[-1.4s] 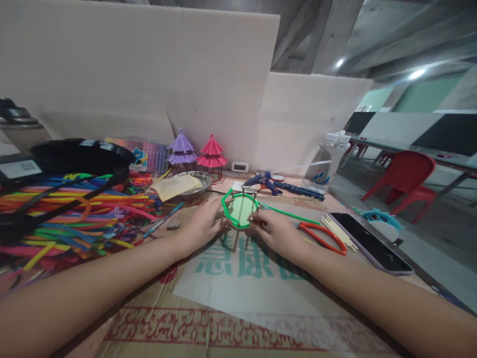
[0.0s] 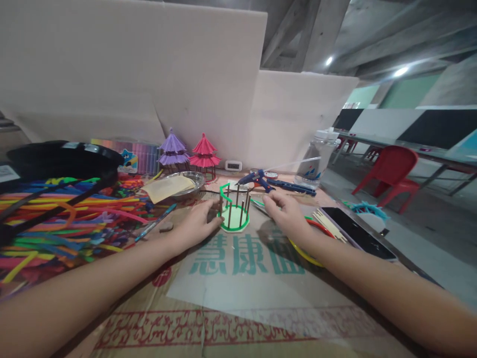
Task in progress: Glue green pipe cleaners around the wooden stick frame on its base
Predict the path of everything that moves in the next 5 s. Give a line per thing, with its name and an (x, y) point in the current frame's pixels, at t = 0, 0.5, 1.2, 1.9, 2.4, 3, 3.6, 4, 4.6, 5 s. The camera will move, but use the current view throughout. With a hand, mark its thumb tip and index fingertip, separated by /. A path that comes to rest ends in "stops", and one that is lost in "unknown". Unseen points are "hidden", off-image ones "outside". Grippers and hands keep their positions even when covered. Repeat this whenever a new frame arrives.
green pipe cleaner: (258, 203) (262, 204) (264, 177) (237, 185) (233, 197) (237, 194) (240, 186) (247, 179) (247, 179) (256, 170)
left hand: (223, 218)/(225, 205) (221, 216)/(224, 203) (207, 205)/(212, 185) (229, 179)/(235, 180) (225, 191)/(230, 192) (232, 207)/(234, 201) (239, 206)/(236, 206) (238, 197)/(235, 198) (192, 141)/(190, 159) (221, 223)/(236, 172)
right hand: (264, 198)/(272, 211) (268, 200)/(264, 195) (274, 183)/(272, 182) (248, 184)/(244, 186) (247, 197)/(239, 198) (249, 193)/(242, 193) (255, 184)/(250, 184) (258, 179)/(252, 180) (258, 179)/(252, 180) (268, 172)/(262, 172)

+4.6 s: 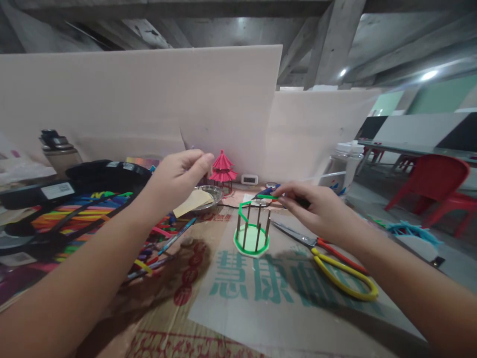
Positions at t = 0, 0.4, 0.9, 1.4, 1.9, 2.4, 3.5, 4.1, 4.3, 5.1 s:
green pipe cleaner: (268, 197) (278, 188) (277, 190) (273, 196) (264, 219) (267, 217) (270, 222) (266, 221) (264, 222) (266, 217)
left hand: (217, 162)/(214, 178) (242, 243)/(256, 189) (252, 248)/(264, 209) (257, 246)/(266, 203) (256, 238)/(267, 206) (261, 230)/(266, 207) (267, 222)/(259, 229) (255, 220)/(260, 220) (255, 221)/(259, 221) (261, 223)/(258, 227)
right hand: (280, 198)/(273, 198) (290, 191)/(283, 190) (289, 192)/(282, 192) (284, 197)/(280, 198) (279, 217)/(274, 219) (281, 217)/(275, 219) (277, 220)/(271, 223) (281, 219)/(271, 219) (280, 221)/(270, 223) (282, 216)/(273, 218)

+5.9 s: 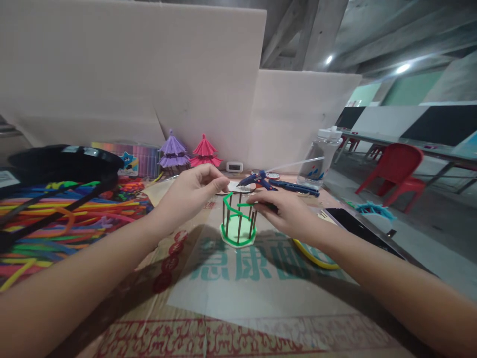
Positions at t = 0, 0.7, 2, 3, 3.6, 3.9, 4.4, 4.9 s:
left hand: (231, 179)/(224, 188) (233, 190)/(228, 195) (241, 224)/(247, 190) (236, 205)/(239, 207) (239, 206)/(242, 206) (238, 205)/(242, 206) (240, 206)/(239, 209) (240, 206)/(240, 209)

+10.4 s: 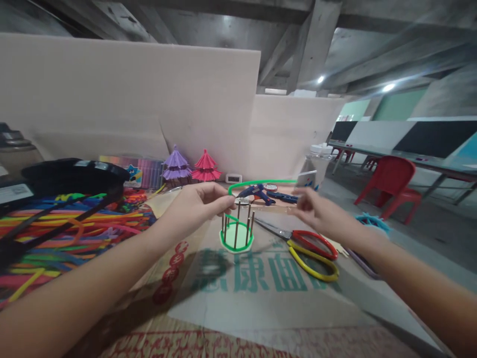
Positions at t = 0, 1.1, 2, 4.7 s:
green pipe cleaner: (261, 182) (252, 177) (261, 193) (263, 212)
scissors with red and yellow handles: (291, 239) (272, 226) (269, 232) (282, 231)
left hand: (237, 199)/(231, 207) (231, 195)/(223, 201) (232, 213)/(231, 215) (216, 195)/(218, 184)
right hand: (295, 215)/(290, 201) (261, 245)/(254, 228) (253, 244)/(250, 228) (281, 224)/(284, 221)

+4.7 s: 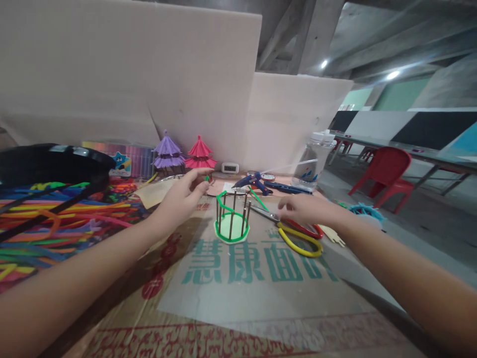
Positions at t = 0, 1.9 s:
left hand: (209, 183)/(212, 172) (217, 219)/(217, 224)

